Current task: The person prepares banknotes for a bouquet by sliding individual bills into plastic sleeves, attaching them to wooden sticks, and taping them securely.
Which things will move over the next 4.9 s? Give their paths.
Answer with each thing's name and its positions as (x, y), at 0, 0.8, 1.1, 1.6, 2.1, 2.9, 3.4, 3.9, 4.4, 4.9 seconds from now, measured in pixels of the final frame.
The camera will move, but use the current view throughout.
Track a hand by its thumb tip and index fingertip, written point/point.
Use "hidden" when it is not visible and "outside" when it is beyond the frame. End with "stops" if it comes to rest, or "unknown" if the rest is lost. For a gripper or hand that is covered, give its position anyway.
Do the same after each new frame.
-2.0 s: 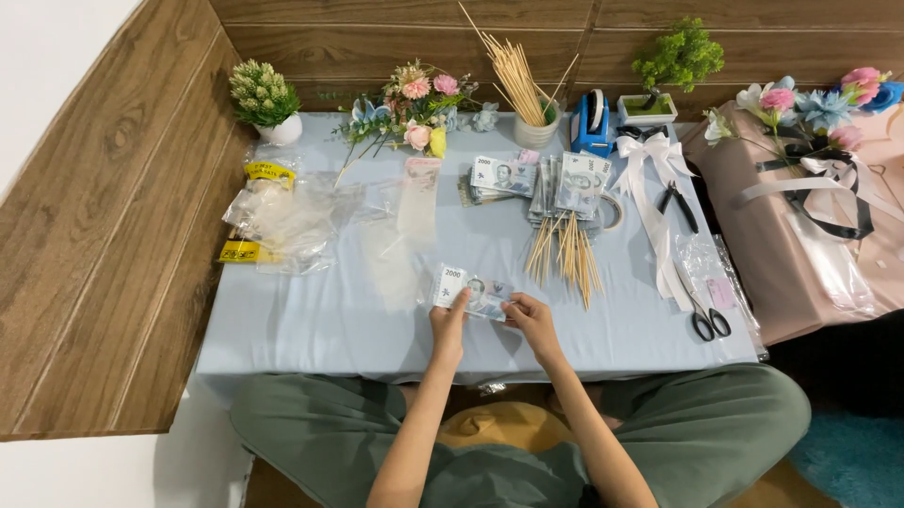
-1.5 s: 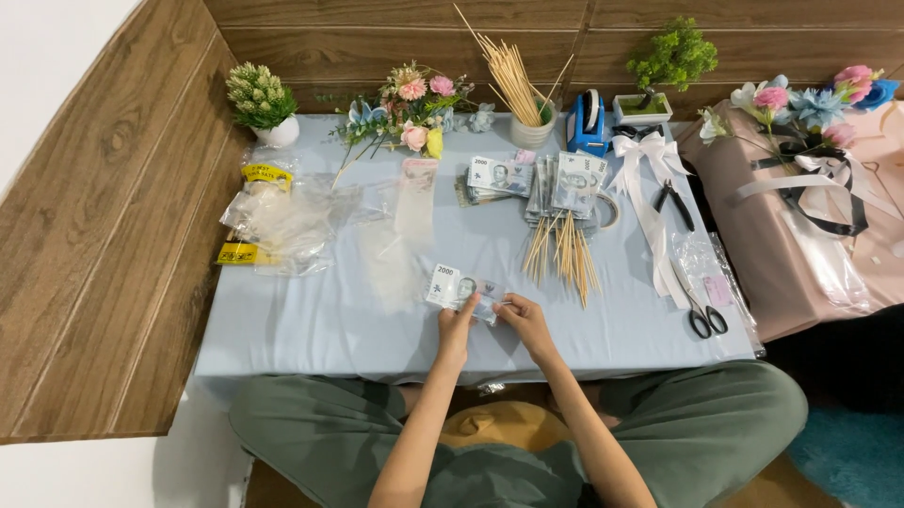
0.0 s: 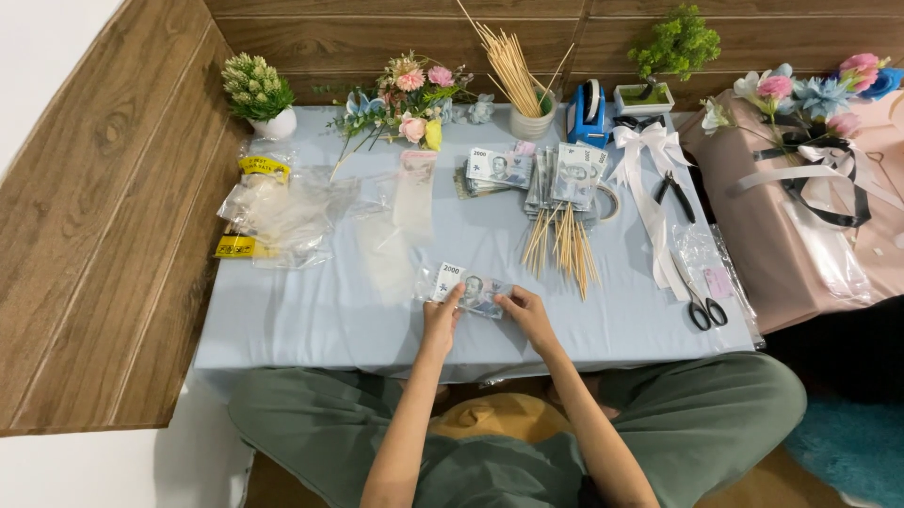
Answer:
banknote in clear plastic sleeve: (472, 291) (467, 294) (468, 294) (466, 296) (464, 298) (461, 296) (459, 295) (453, 285) (474, 272) (474, 283)
left hand: (470, 278)/(462, 280) (469, 286)/(460, 282) (468, 285)/(459, 283) (467, 286)/(455, 280) (459, 285)/(450, 278) (461, 288)/(446, 275) (450, 281)/(444, 274) (439, 277)/(444, 270) (462, 294)/(456, 262) (470, 318)/(468, 309)
right hand: (492, 296)/(499, 305) (485, 300)/(497, 312) (483, 301)/(495, 311) (486, 299)/(493, 309) (487, 304)/(497, 312) (484, 302)/(494, 309) (493, 298)/(490, 302) (494, 293)/(493, 297) (491, 281)/(491, 279) (491, 310)/(493, 310)

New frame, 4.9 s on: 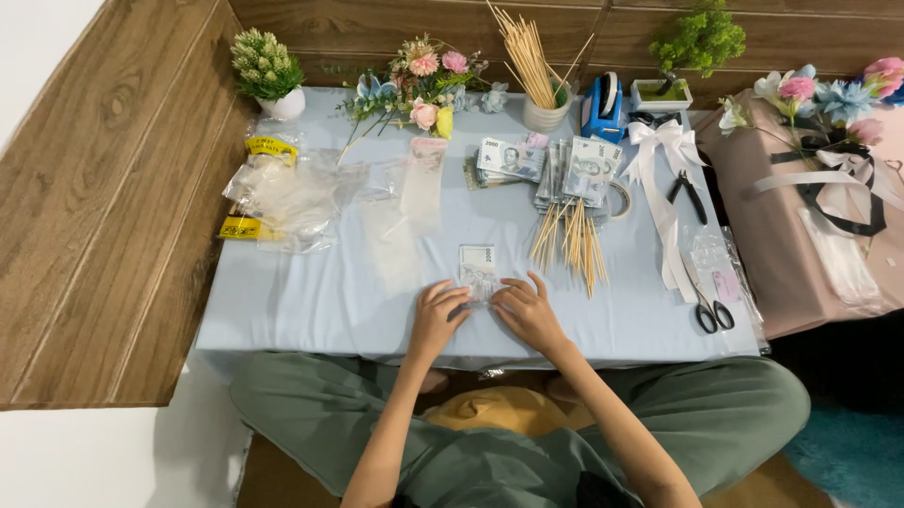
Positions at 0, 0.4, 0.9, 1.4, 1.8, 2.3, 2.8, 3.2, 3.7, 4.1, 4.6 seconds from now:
banknote in clear plastic sleeve: (477, 275) (476, 277) (476, 278) (475, 277) (476, 277) (473, 278) (474, 278) (474, 274) (468, 250) stops
left hand: (472, 310)/(470, 302) (468, 307)/(467, 305) (468, 307)/(467, 307) (462, 306)/(462, 272) (462, 306)/(471, 303) (460, 307)/(460, 285) (457, 307)/(465, 286) (468, 308)/(469, 293) (467, 281)/(466, 268) (461, 271)/(455, 255) (471, 271)/(462, 256)
right hand: (494, 304)/(496, 304) (492, 306)/(497, 304) (493, 305)/(499, 305) (495, 306)/(504, 279) (492, 306)/(496, 303) (490, 305)/(489, 281) (493, 307)/(487, 286) (486, 306)/(486, 278) (495, 299)/(490, 283) (548, 193)/(542, 180) (526, 90)/(526, 63)

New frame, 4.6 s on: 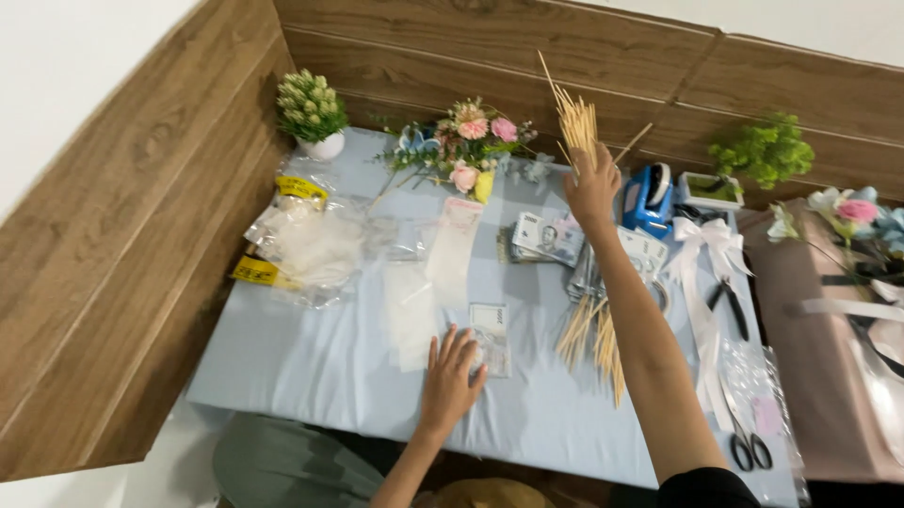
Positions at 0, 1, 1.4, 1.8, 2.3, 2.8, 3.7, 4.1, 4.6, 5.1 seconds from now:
left hand: (485, 364)/(477, 345) (488, 372)/(483, 350) (493, 375)/(487, 351) (492, 375)/(488, 349) (489, 372)/(486, 346) (488, 371)/(490, 347) (489, 368)/(490, 351) (489, 370)/(495, 351) stops
right hand: (568, 176)/(573, 151) (528, 413)/(519, 402) (524, 410)/(526, 402) (520, 394)/(526, 399) stops

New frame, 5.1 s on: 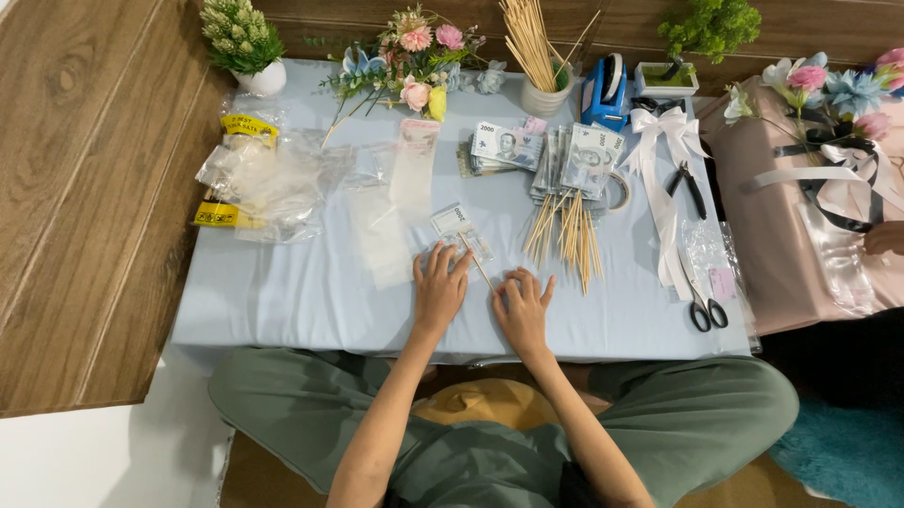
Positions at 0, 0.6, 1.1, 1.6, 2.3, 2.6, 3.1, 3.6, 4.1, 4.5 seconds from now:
wooden stick: (482, 271) (484, 271) (492, 276) (492, 283) (491, 283) (492, 284) (488, 284) (493, 278) stops
right hand: (495, 293)/(503, 296) (506, 286)/(511, 291) (622, 145)/(626, 133) (617, 110)/(613, 121) (617, 126)/(619, 133) (621, 128)/(624, 140) (644, 130)/(643, 125) (491, 237)/(465, 198) (478, 239)/(456, 199) (477, 239)/(451, 204)

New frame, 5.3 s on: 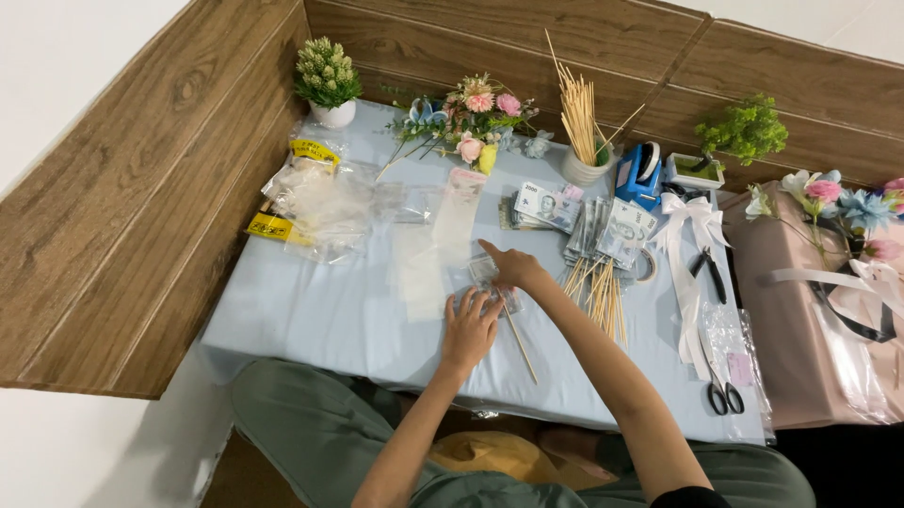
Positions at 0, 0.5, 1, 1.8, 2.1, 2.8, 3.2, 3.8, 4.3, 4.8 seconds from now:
wooden stick: (514, 332) (516, 332) (511, 332) (499, 328) (498, 332) (497, 329) (497, 332) (496, 333) (492, 328) (499, 326)
left hand: (493, 318)/(503, 303) (494, 319)/(504, 303) (491, 316)/(497, 301) (494, 319)/(490, 299) (494, 319)/(488, 303) (492, 318)/(487, 301) (492, 320)/(487, 303) (492, 322)/(487, 304) (489, 319)/(484, 300) (498, 320)/(489, 294)
right hand: (493, 286)/(479, 242) (495, 286)/(490, 243) (505, 277)/(503, 240) (673, 214)/(674, 206) (656, 196)/(656, 195) (650, 193)/(659, 204) (645, 205)/(655, 212) (648, 214)/(649, 216) (678, 210)/(682, 204) (523, 296)/(513, 286)

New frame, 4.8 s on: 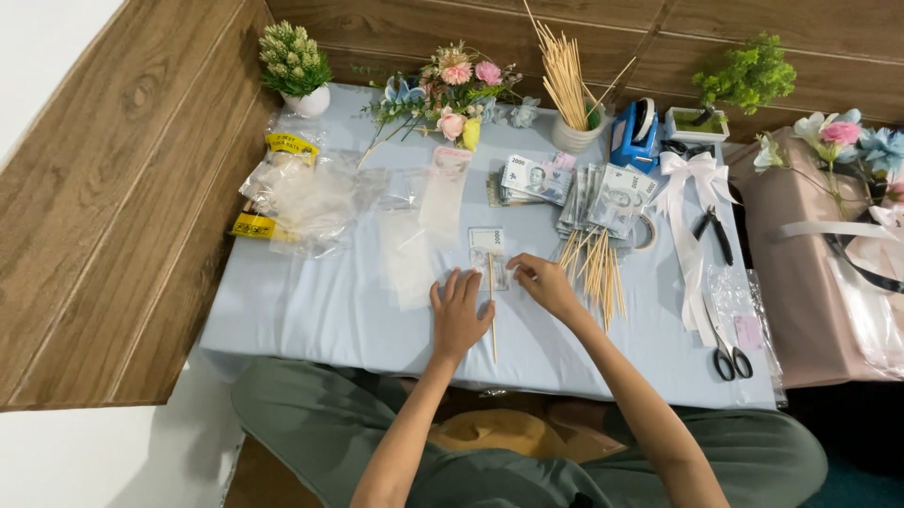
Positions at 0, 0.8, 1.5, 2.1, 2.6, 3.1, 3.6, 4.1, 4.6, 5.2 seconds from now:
banknote in clear plastic sleeve: (487, 260) (488, 263) (486, 264) (491, 268) (489, 266) (530, 238) (630, 211) stops
wooden stick: (493, 308) (494, 307) (492, 309) (496, 313) (498, 309) (541, 288) (613, 262) (604, 261) hidden hidden
left hand: (492, 301)/(481, 276) (491, 301)/(488, 284) (490, 303)/(487, 286) (468, 299)/(484, 278) (464, 294)/(469, 265) (468, 294)/(468, 266) (470, 293)/(471, 265) (468, 293)/(469, 265) (416, 282)/(412, 261) (405, 280)/(401, 261)
right hand: (517, 275)/(506, 265) (496, 285)/(488, 247) (492, 285)/(493, 244) (503, 294)/(514, 295) (507, 323)/(510, 323) (550, 315)/(544, 315) (615, 257)/(602, 260) (612, 285)/(614, 290) (531, 335)/(526, 328) (534, 329)/(529, 319)

